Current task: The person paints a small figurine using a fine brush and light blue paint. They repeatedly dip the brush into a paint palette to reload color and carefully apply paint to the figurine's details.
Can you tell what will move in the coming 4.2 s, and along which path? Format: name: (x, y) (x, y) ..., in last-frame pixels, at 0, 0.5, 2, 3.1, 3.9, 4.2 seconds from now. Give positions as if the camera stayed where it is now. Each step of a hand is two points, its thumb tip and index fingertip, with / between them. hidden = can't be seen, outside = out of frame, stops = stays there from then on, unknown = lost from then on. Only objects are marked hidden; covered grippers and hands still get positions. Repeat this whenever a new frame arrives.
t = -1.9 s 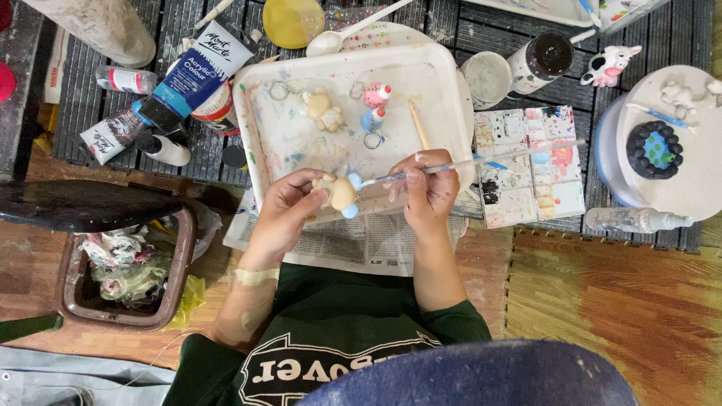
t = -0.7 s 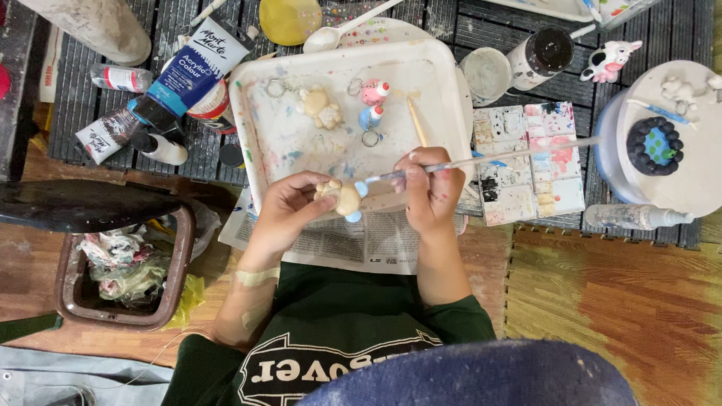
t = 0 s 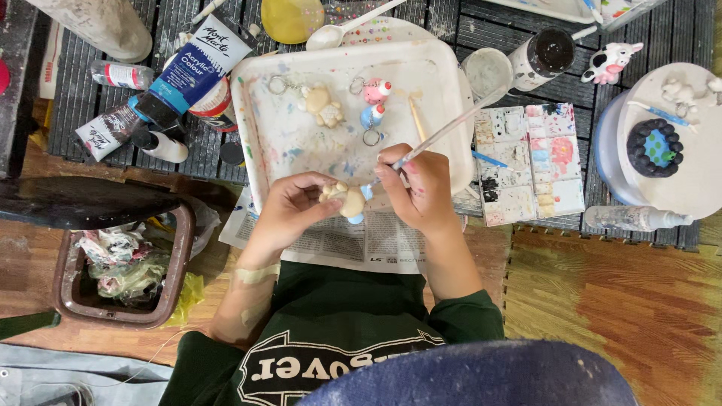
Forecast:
cream figurine with light blue ears: (349, 200) (347, 199) (348, 195) (343, 181) (344, 176) (345, 176)
fine paintbrush with clear handle: (438, 135) (448, 140) (482, 153) (456, 183) (624, 192) (618, 191)
left hand: (336, 205)/(338, 186) (337, 203)/(338, 186) (338, 201)/(340, 182) (332, 195)/(335, 179) (333, 190)/(337, 176) (336, 189)/(337, 175)
right hand: (378, 166)/(390, 167) (387, 174)/(399, 179) (442, 140)/(447, 134) (418, 170)/(413, 167) (595, 173)/(591, 176) (597, 172)/(592, 175)

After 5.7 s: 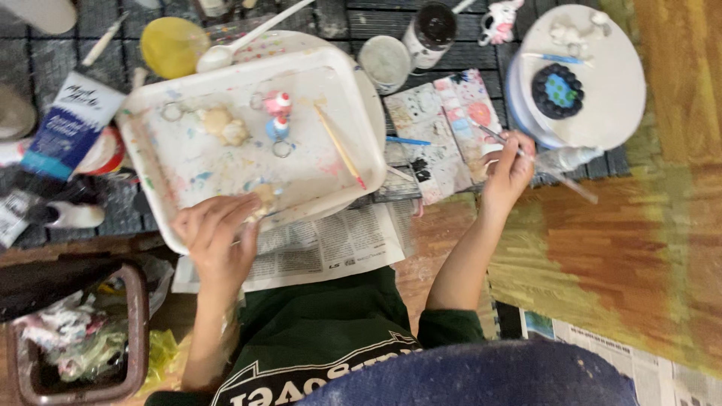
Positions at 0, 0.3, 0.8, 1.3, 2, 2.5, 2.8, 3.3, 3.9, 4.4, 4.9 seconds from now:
cream figurine with light blue ears: (263, 198) (269, 202) (267, 208) (266, 207) (268, 207) (267, 208) (266, 209) (261, 212) stops
fine paintbrush with clear handle: (532, 161) (407, 180) (381, 198) (377, 195) (376, 194) (377, 185) (380, 184) (378, 183) (377, 182) (374, 180) (371, 186)
right hand: (512, 140)/(507, 139) (381, 176)/(378, 171) (343, 193)/(338, 189) (344, 190)/(339, 185) (340, 189)/(336, 188) (354, 181)/(348, 181) (344, 183)/(338, 181) (347, 181)/(342, 181) (348, 179)/(343, 179) (344, 180)/(337, 178) (338, 187)/(331, 186)

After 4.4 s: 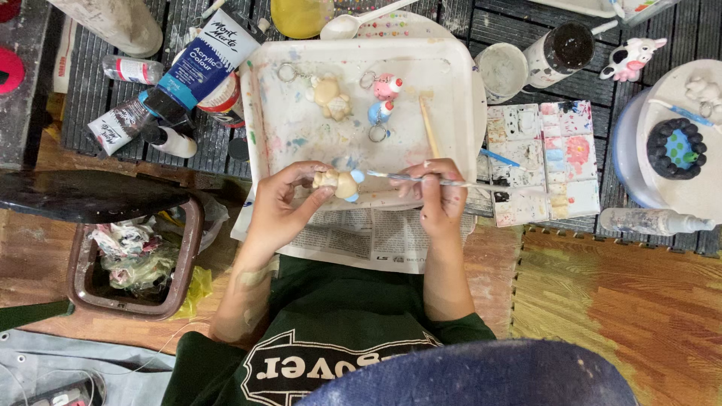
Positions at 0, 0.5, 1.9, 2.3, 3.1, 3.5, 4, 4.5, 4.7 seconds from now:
cream figurine with light blue ears: (340, 184) (338, 185) (333, 177) (333, 177) (333, 174) (332, 172) (346, 183) (348, 196) (353, 192)
fine paintbrush with clear handle: (458, 184) (454, 189) (443, 199) (442, 199) (452, 195) (414, 188) (398, 193) (407, 224) (405, 219)
left hand: (331, 191)/(330, 171) (326, 190)/(326, 171) (323, 180)/(322, 163) (322, 180)/(322, 163) (321, 181)/(318, 160) (323, 183)/(317, 160) (340, 196)/(332, 173) (333, 178)/(344, 180) (339, 187)/(347, 172)
right hand: (427, 175)/(420, 171) (421, 181)/(414, 177) (403, 185)/(402, 176) (400, 183)/(397, 177) (416, 178)/(415, 166) (381, 177)/(396, 166) (355, 191)/(386, 158) (359, 205)/(393, 207) (365, 198)/(392, 204)

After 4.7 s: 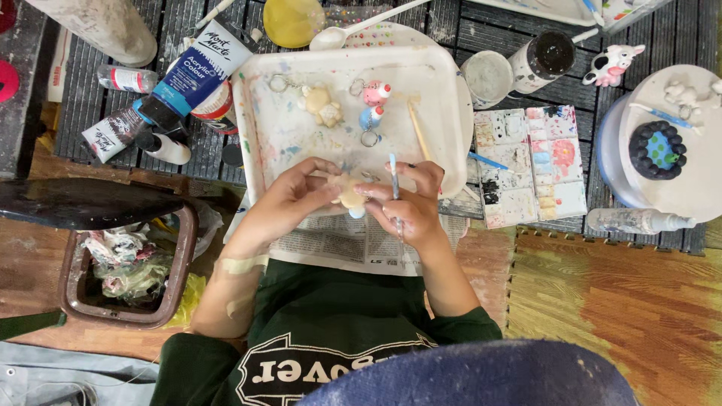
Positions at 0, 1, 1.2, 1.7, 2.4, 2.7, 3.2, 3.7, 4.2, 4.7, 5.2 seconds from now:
cream figurine with light blue ears: (347, 194) (342, 170) (348, 173) (336, 176) (356, 194) (360, 195) (353, 189) (349, 183) (353, 187) stops
fine paintbrush with clear handle: (399, 220) (582, 259) (548, 226) (570, 237) (421, 177) (425, 174) (438, 183) (428, 216) (410, 195) (487, 197) (429, 178)
left hand: (334, 189)/(341, 174) (328, 182)/(328, 165) (333, 185)/(335, 167) (324, 182)/(327, 164) (342, 199)/(347, 182) (345, 201)/(349, 186) (341, 194)/(342, 178) (335, 191)/(335, 172) (342, 191)/(342, 177) (341, 186)/(343, 176) (345, 186)/(345, 176)
right hand: (359, 200)/(386, 205) (575, 222)/(565, 207) (557, 213)/(557, 200) (572, 204)/(563, 197) (388, 171)/(404, 165) (385, 171)/(401, 161) (399, 191)/(429, 180) (392, 212)/(420, 205) (392, 179)/(408, 168) (460, 175)/(461, 171) (411, 181)/(410, 175)

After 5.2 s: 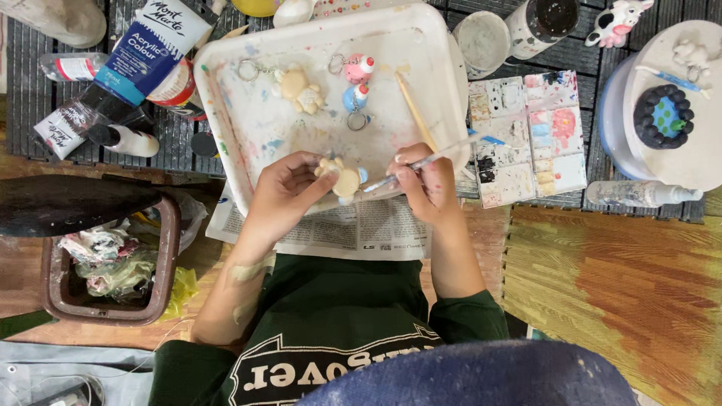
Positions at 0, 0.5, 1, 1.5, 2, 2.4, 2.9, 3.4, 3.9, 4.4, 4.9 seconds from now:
fine paintbrush with clear handle: (422, 164) (448, 128) (448, 125) (430, 170) (391, 208) (383, 205) (388, 200) (381, 204) (400, 201) (403, 220) (393, 221)
right hand: (403, 169)/(401, 161) (391, 162)/(389, 158) (390, 160)/(390, 154) (414, 170)/(410, 162) (366, 194)/(382, 197) (366, 197)/(375, 199) (360, 196)/(377, 198) (361, 196)/(374, 196) (363, 202)/(393, 197) (373, 199)/(393, 210) (363, 210)/(398, 226)

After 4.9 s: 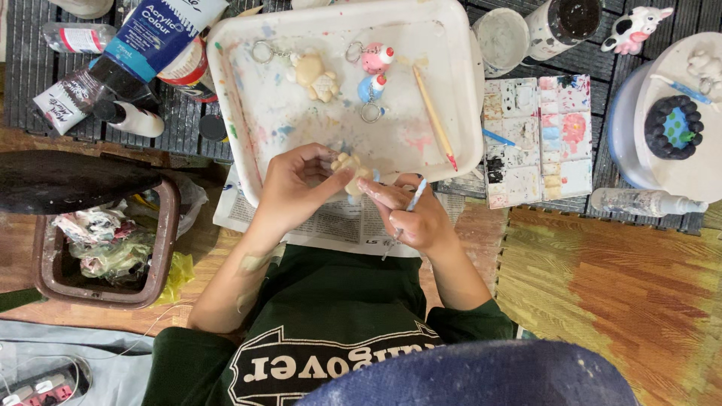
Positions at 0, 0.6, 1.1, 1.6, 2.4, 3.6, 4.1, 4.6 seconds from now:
fine paintbrush with clear handle: (404, 218) (420, 229) (412, 213) (410, 214) (412, 216) (451, 212) (483, 207) (467, 195)
right hand: (374, 204)/(409, 223) (381, 202)/(414, 209) (369, 192)/(400, 210) (364, 192)/(406, 217) (369, 199)/(392, 209) (414, 180)/(455, 188) (448, 185)/(492, 181) (453, 165)/(460, 158)

